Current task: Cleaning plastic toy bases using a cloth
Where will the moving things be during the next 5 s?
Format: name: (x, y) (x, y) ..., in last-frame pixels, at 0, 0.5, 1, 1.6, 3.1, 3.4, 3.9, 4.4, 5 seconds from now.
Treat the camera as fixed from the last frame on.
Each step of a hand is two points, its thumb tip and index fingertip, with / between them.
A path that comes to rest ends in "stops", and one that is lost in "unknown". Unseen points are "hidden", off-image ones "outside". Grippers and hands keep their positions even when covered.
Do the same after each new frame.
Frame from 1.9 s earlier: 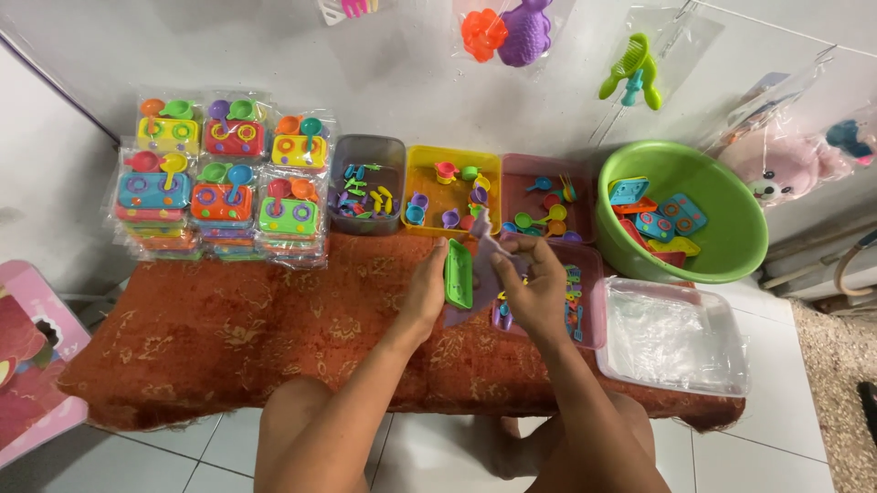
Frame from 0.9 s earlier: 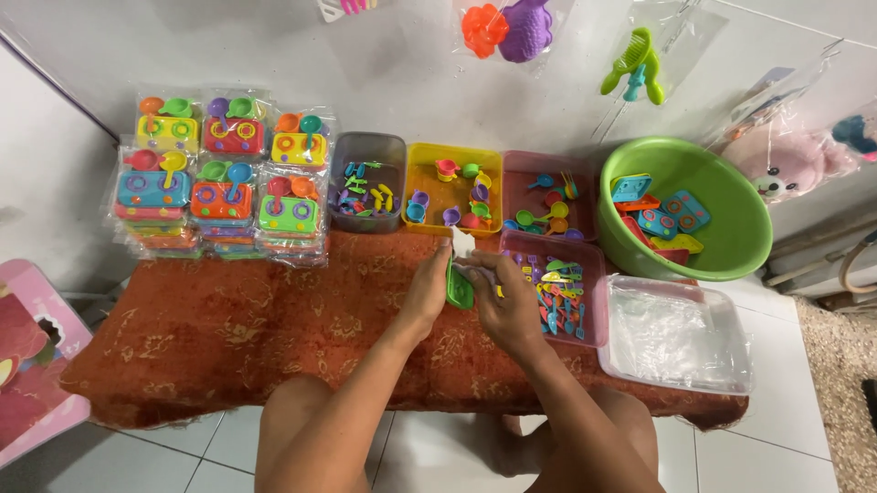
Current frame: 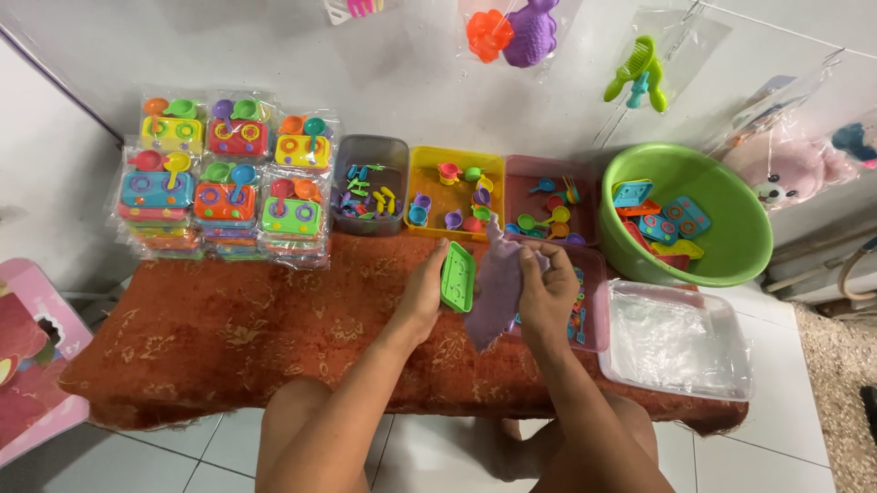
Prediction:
purple and white cloth: (495, 283) (474, 296) (473, 256) (461, 263) (474, 303) (472, 309) (471, 304) (471, 315) (467, 272)
left hand: (449, 244)/(466, 261) (461, 248)/(470, 286) (445, 244)/(469, 267) (437, 249)/(458, 269) (440, 235)/(465, 233) (436, 237)/(461, 229) (427, 232)/(452, 227) (432, 232)/(453, 219) (441, 238)/(467, 235)
right hand: (530, 249)/(524, 245) (484, 270)/(481, 260) (469, 276)/(466, 268) (458, 288)/(454, 284) (482, 278)/(480, 272) (493, 274)/(488, 267) (499, 274)/(492, 266) (499, 270)/(494, 266) (466, 285)/(462, 278)

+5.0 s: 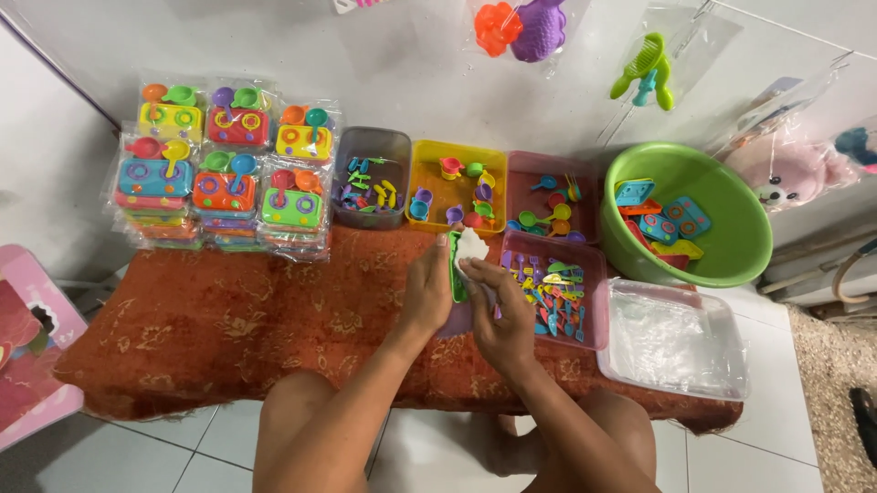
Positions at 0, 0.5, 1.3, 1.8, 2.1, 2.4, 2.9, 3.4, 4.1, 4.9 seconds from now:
purple and white cloth: (470, 267) (478, 290) (482, 292) (485, 265) (475, 263) (471, 263) (470, 270) (466, 282) (469, 303) (467, 299)
left hand: (444, 233)/(470, 230) (440, 237)/(462, 238) (455, 240)/(470, 286) (449, 247)/(474, 274) (440, 246)/(464, 271) (432, 243)/(455, 269) (436, 236)/(451, 267) (428, 239)/(449, 236) (440, 237)/(458, 221) (451, 249)/(469, 219)
right hand: (468, 280)/(465, 273) (503, 261)/(500, 255) (485, 267)/(483, 257) (472, 269)/(468, 257) (470, 279)/(465, 271) (467, 284)/(459, 277) (471, 282)/(464, 275) (469, 284)/(460, 276) (467, 289)/(460, 279) (464, 291)/(478, 266)

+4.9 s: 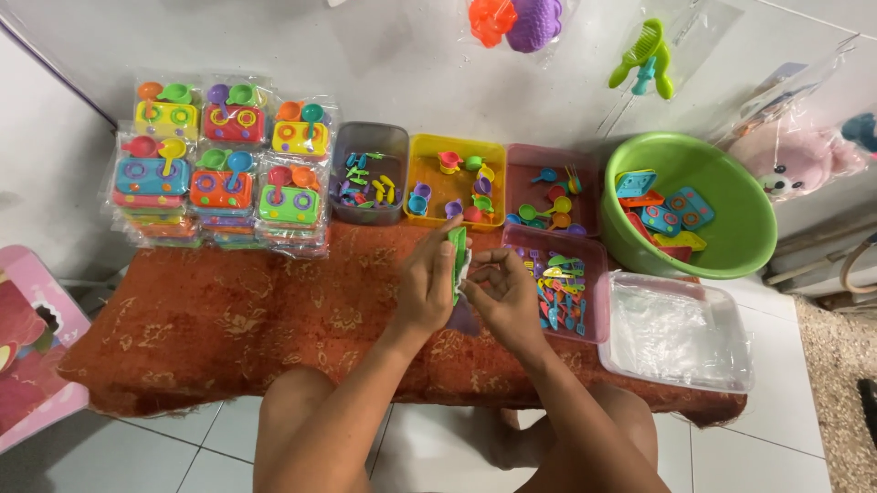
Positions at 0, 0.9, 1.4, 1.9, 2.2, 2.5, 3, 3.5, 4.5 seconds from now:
green plastic toy stove base: (458, 259) (476, 259) (482, 265) (481, 290) (498, 267) (482, 271) (480, 281) (474, 274) (473, 297)
purple and white cloth: (465, 294) (480, 286) (491, 275) (494, 279) (490, 308) (482, 300) (490, 284) stops
left hand: (446, 243)/(465, 213) (475, 267)/(485, 226) (480, 262)/(492, 234) (489, 266)/(503, 264) (501, 290)/(502, 240) (482, 263)/(490, 232) (477, 260)/(484, 296) (466, 249)/(464, 289) (482, 263)/(490, 297)
right hand: (462, 286)/(475, 261) (465, 286)/(471, 280) (481, 273)/(489, 259) (491, 269)/(491, 260) (505, 269)/(498, 264) (495, 275)/(488, 271) (498, 273)/(495, 264) (483, 285)/(484, 269) (495, 273)/(491, 260)

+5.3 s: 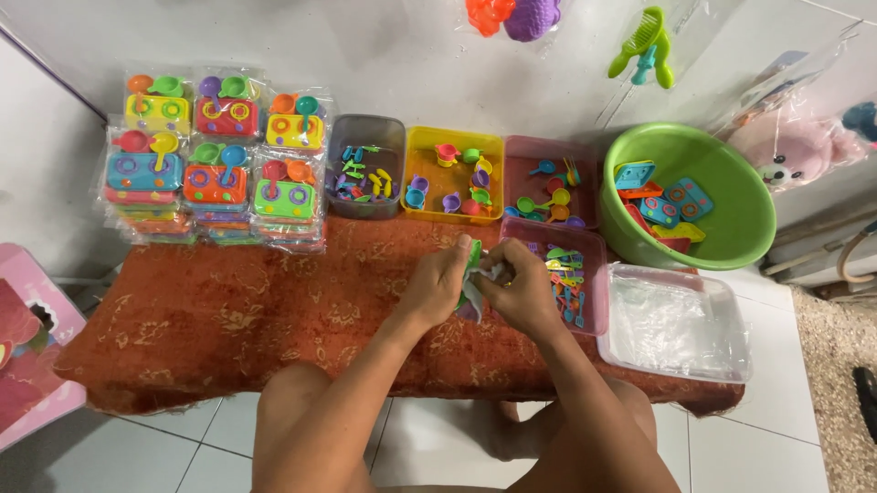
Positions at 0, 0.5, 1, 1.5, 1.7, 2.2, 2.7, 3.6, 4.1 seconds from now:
green plastic toy stove base: (471, 267) (475, 260) (471, 290) (460, 296) (463, 294) (457, 263) (464, 274) (467, 268) (463, 263)
left hand: (463, 238)/(465, 285) (467, 240)/(475, 277) (471, 244)/(470, 297) (461, 251)/(487, 270) (465, 238)/(474, 298) (429, 225)/(471, 258) (448, 232)/(453, 287) (462, 226)/(473, 288) (442, 229)/(454, 279)
right hand: (476, 277)/(487, 268) (476, 266)/(488, 263) (480, 260)/(487, 249) (476, 270)/(482, 258) (480, 269)/(483, 258) (506, 274)/(506, 269) (470, 266)/(476, 265) (462, 281)/(467, 275) (470, 277)/(477, 268)

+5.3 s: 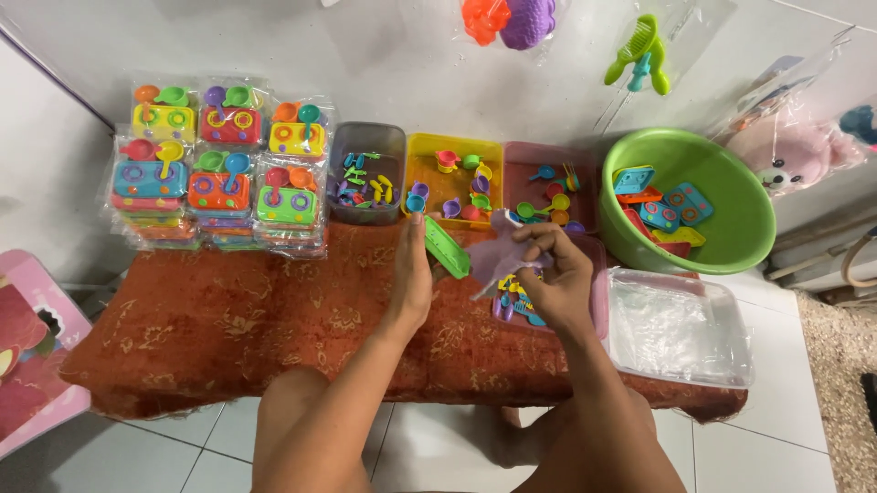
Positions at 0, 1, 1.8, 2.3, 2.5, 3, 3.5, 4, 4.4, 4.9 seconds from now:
purple and white cloth: (497, 257) (502, 246) (483, 241) (469, 249) (468, 243) (472, 239) (466, 253) (464, 252) (466, 252) (480, 259)
left hand: (415, 213)/(437, 215) (471, 244)/(460, 257) (471, 252)/(469, 229) (466, 262)/(476, 235) (473, 275)/(478, 257) (466, 256)/(467, 271) (474, 261)/(470, 248) (468, 258)/(465, 239) (469, 255)/(471, 234) (472, 259)/(472, 235)
right hand: (518, 266)/(528, 264) (509, 245)/(524, 245) (484, 256)/(484, 243) (481, 258)/(463, 236) (463, 284)/(433, 261) (477, 282)/(448, 253) (485, 265)/(460, 239) (483, 265)/(460, 240) (481, 261)/(464, 229) (495, 257)/(480, 227)

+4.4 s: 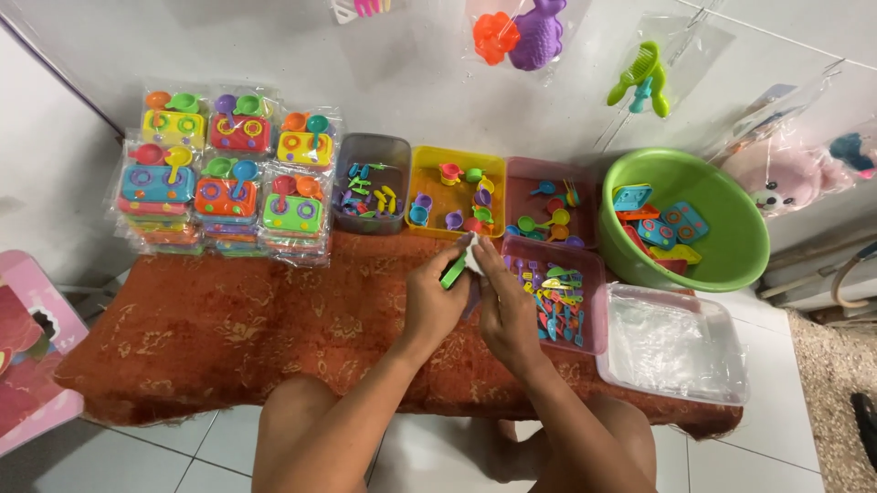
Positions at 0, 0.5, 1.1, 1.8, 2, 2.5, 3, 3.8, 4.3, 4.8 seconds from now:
green plastic toy stove base: (454, 271) (463, 267) (449, 272) (453, 271) (451, 268) (450, 255) (449, 253) (461, 260) (455, 270) (450, 273)
left hand: (475, 270)/(478, 250) (478, 274)/(479, 250) (472, 276)/(462, 267) (470, 274)/(457, 276) (464, 270)/(450, 276) (465, 258)/(451, 256) (460, 253)/(453, 236) (467, 276)/(468, 230) (467, 282)/(483, 257) (465, 283)/(478, 253)
right hand: (488, 276)/(472, 245) (500, 273)/(486, 243) (479, 286)/(458, 257) (484, 283)/(469, 251) (481, 283)/(464, 250) (480, 283)/(464, 252) (480, 284)/(465, 250) (487, 282)/(479, 251) (482, 276)/(463, 245) (480, 283)/(457, 261)

